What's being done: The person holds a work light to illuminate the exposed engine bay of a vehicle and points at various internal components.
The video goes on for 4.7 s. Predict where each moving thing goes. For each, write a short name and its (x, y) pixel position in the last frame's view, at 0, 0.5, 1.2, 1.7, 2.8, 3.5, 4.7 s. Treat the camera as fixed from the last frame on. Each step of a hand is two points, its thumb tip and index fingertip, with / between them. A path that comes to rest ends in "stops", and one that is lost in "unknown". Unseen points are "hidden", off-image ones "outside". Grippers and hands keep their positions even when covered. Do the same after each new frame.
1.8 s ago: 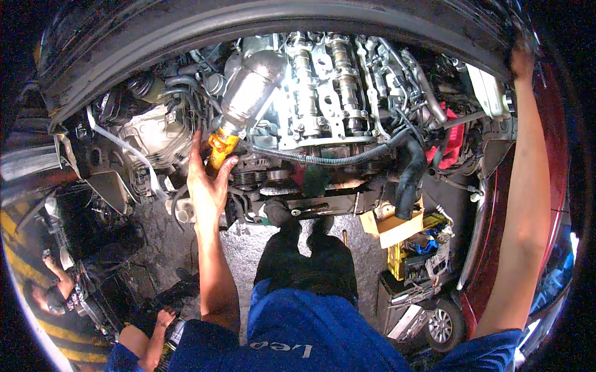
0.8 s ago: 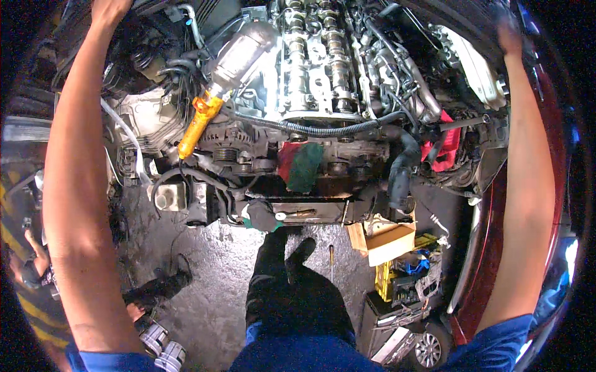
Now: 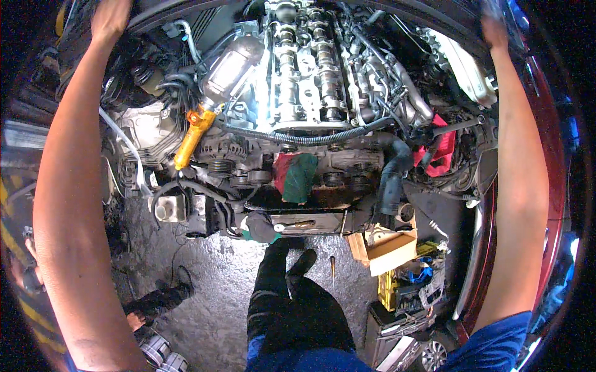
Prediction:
right hand: outside (482, 4)/outside (483, 6)/outside (486, 8)/outside (482, 9)/outside (481, 12)/(482, 3) (481, 8)/outside

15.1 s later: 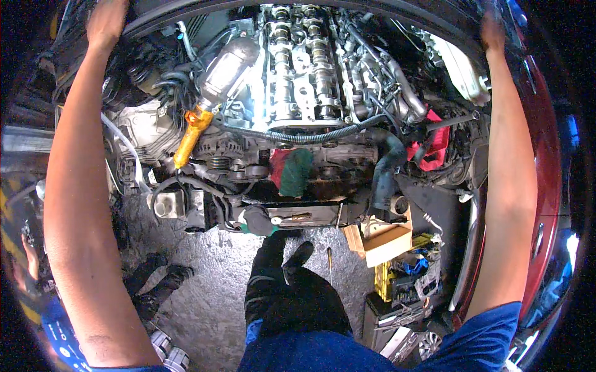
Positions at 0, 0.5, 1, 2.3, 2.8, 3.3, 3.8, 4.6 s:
left hand: outside outside (125, 1)/outside outside (126, 1)/outside stops
right hand: (483, 9)/outside (491, 14)/(491, 6) (486, 14)/(487, 12) (490, 17)/(491, 11) (488, 15)/(490, 8) (489, 20)/(492, 16) (493, 19)/(494, 15) (491, 22)/(494, 20)

